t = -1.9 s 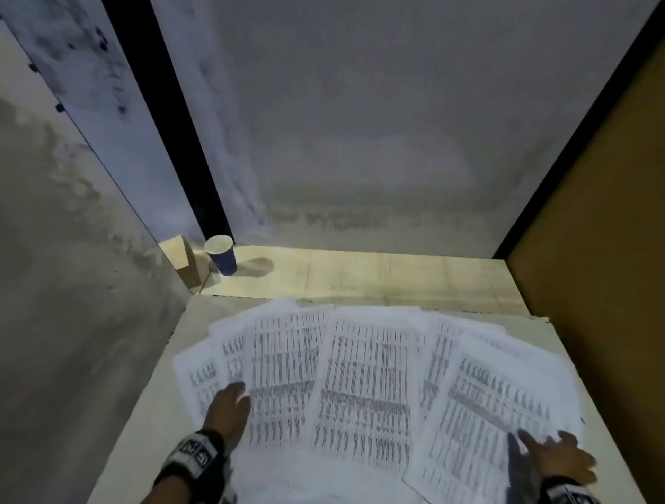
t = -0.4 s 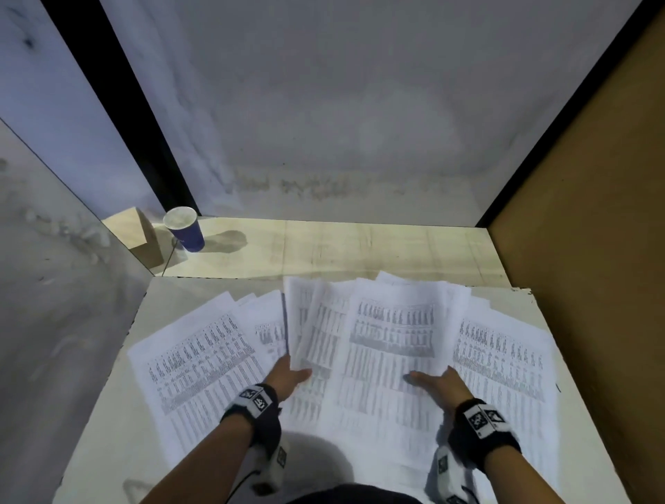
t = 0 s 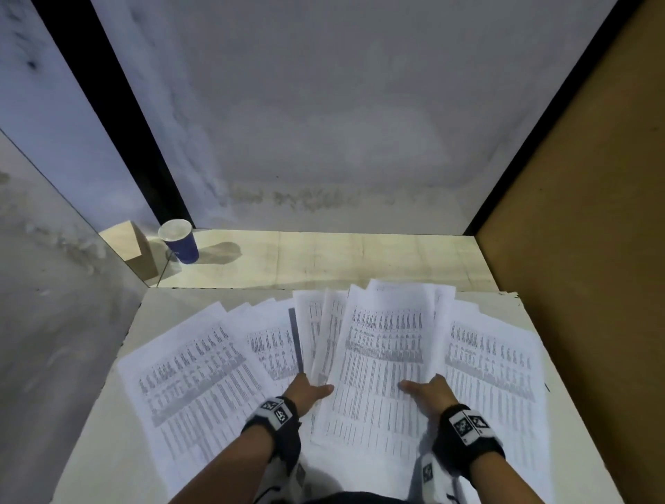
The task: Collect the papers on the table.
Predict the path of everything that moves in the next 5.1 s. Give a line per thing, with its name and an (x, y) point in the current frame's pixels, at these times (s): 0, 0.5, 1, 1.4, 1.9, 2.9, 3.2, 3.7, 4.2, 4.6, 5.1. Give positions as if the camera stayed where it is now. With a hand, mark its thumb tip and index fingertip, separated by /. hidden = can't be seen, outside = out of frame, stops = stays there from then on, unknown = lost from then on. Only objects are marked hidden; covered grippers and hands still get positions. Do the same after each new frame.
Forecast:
stack of printed papers: (374, 369) (401, 356) (405, 352) (446, 316) (424, 278) (390, 333) (387, 323) (380, 338) (385, 336) (390, 340) (378, 332)
left hand: (336, 384)/(316, 377) (346, 374)/(334, 358) (357, 392)/(357, 385) (368, 353)/(358, 332) (352, 320)/(338, 288) (353, 355)/(347, 314) (366, 326)/(355, 295) (355, 333)/(339, 299) (337, 268)/(328, 266) (312, 268)/(323, 262) (329, 301)/(321, 285)
right hand: (398, 382)/(429, 380) (439, 371)/(458, 385) (459, 373)/(458, 386) (507, 346)/(524, 376) (457, 336)/(466, 320) (427, 352)/(435, 314) (415, 329)/(424, 304) (422, 335)/(421, 309) (456, 273)/(459, 269) (472, 275)/(463, 275) (413, 324)/(425, 305)

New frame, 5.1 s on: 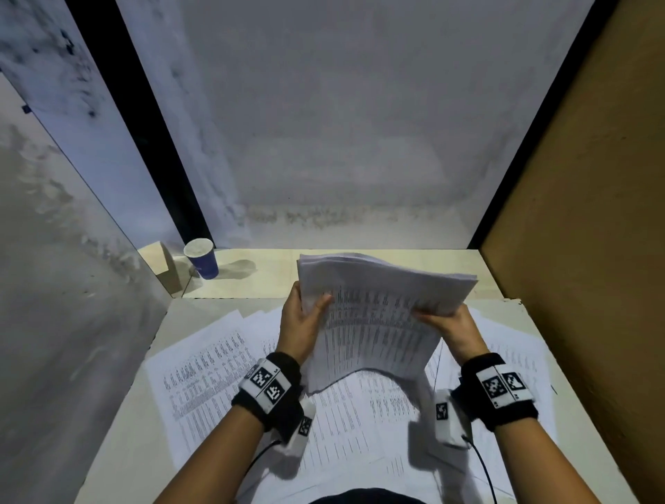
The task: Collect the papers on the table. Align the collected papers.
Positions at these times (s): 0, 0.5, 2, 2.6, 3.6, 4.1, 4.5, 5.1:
stack of printed papers: (374, 319) (367, 323) (343, 337) (338, 346) (326, 352) (315, 361) (355, 413) (357, 337)
bunch of printed sheets: (516, 362) (516, 362) (490, 397) (454, 371) (469, 336) (564, 257) (385, 329) hidden
left hand: (330, 292)/(323, 277) (328, 321)/(311, 302) (296, 349)/(300, 340) (289, 355)/(288, 345) (272, 369)/(278, 356) (261, 378)/(266, 362) (305, 350)/(319, 340) (318, 339)/(304, 317)
right hand: (407, 314)/(416, 296) (399, 322)/(403, 311) (515, 417)/(564, 436) (469, 411)/(496, 411) (523, 361)/(522, 353) (594, 309)/(594, 293) (423, 366)/(417, 345) (396, 347)/(400, 323)

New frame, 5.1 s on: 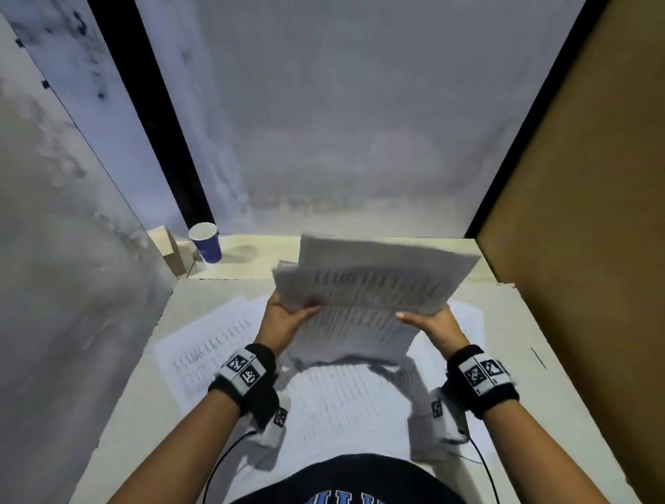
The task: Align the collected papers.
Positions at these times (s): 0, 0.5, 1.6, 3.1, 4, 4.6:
stack of printed papers: (361, 307) (360, 289) (359, 281) (330, 315) (313, 320) (369, 304)
bunch of printed sheets: (457, 327) (457, 327) (457, 327) (420, 340) (476, 261) (383, 263)
left hand: (324, 307)/(311, 288) (322, 273)/(321, 267) (305, 233)/(302, 231) (293, 333)/(294, 335) (275, 343)/(277, 342) (317, 303)/(322, 308)
right hand: (397, 316)/(401, 294) (394, 281)/(397, 267) (421, 230)/(414, 230) (433, 370)/(448, 370) (535, 267)/(546, 277) (432, 296)/(426, 278)

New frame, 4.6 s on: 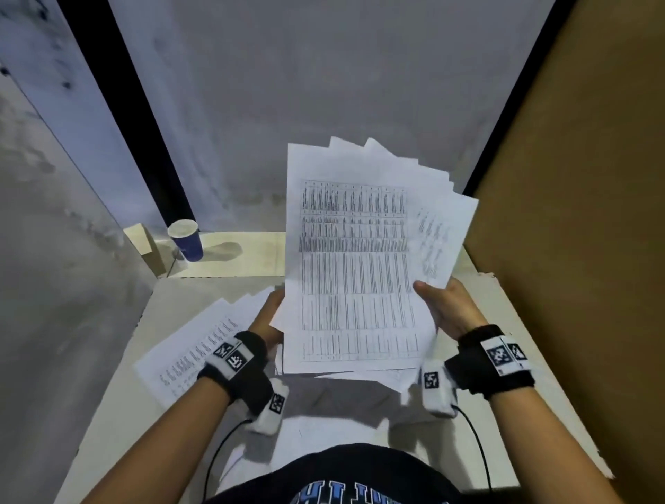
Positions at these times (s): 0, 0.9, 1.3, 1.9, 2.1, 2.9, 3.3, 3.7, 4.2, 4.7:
stack of printed papers: (355, 296) (347, 288) (340, 289) (370, 317) (359, 340) (367, 346) (366, 350) (366, 344) (365, 332) (340, 332)
bunch of printed sheets: (192, 348) (192, 348) (192, 348) (229, 378) (228, 379) (259, 358) (238, 328) (216, 302) (191, 216) (321, 319)
left hand: (304, 297)/(309, 301) (327, 271)/(311, 258) (314, 299)/(305, 286) (204, 389)/(168, 381) (194, 398)/(143, 414) (234, 365)/(228, 362) (201, 325)/(195, 331) (165, 300)/(164, 311) (146, 237)/(142, 237) (269, 305)/(271, 290)
right hand: (416, 286)/(411, 268) (377, 279)/(381, 266) (365, 294)/(369, 278) (394, 303)/(401, 305) (382, 321)/(389, 325) (392, 325)/(399, 330) (392, 327)/(395, 333) (394, 321)/(396, 326) (386, 306)/(391, 313) (383, 253)/(369, 274)

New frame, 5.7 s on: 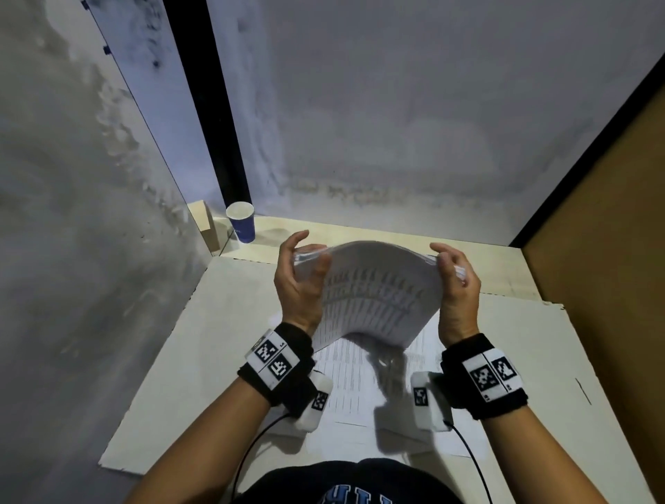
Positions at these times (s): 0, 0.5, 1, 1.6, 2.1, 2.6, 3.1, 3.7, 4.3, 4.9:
stack of printed papers: (372, 293) (380, 295) (375, 282) (379, 286) (380, 296) (380, 297) (379, 299) (375, 307) (327, 329) (331, 331)
bunch of printed sheets: (364, 379) (364, 379) (364, 379) (364, 379) (364, 379) (364, 379) (364, 379) (364, 379) (419, 343) (413, 326)
left hand: (331, 248)/(312, 230) (317, 236)/(323, 234) (321, 263)/(320, 250) (320, 286)/(306, 262) (332, 298)/(325, 277) (332, 309)/(317, 279) (339, 283)/(298, 240) (337, 322)/(338, 315) (297, 326)/(292, 335) (301, 331)/(295, 340)
right hand: (436, 253)/(431, 246) (447, 247)/(438, 250) (409, 283)/(409, 272) (420, 290)/(422, 286) (409, 309)/(412, 295) (405, 315)/(410, 299) (405, 316)/(406, 306) (407, 322)/(406, 319) (459, 373)/(479, 385) (423, 363)/(430, 366)

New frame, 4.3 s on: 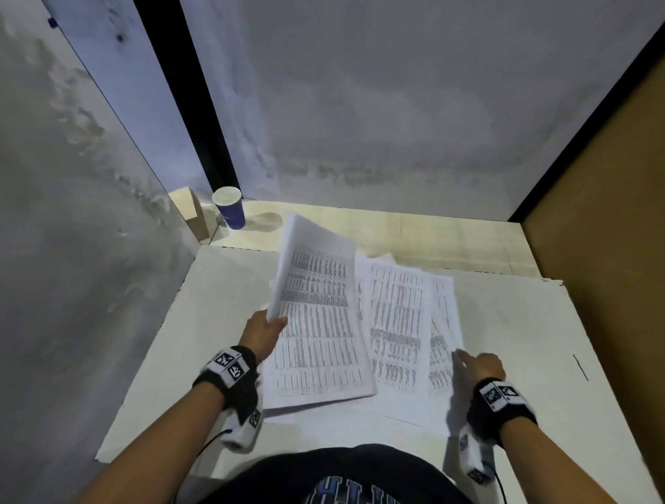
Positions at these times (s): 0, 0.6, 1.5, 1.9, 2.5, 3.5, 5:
stack of printed papers: (317, 317) (321, 319) (311, 324) (308, 322) (373, 298) (356, 283) (349, 285)
bunch of printed sheets: (407, 333) (401, 316) (437, 342) (554, 317) (386, 378) hidden hidden
left hand: (286, 315)/(281, 324) (291, 320)/(284, 330) (277, 329)/(280, 331) (279, 326)/(278, 324) (316, 291)/(316, 282) (324, 279)/(303, 261) (324, 306)/(313, 291)
right hand: (454, 354)/(475, 365) (418, 346)/(425, 348) (485, 315)/(497, 308) (560, 290)/(565, 289) (414, 312)/(421, 312) (394, 291)/(404, 271) (367, 305)/(375, 292)

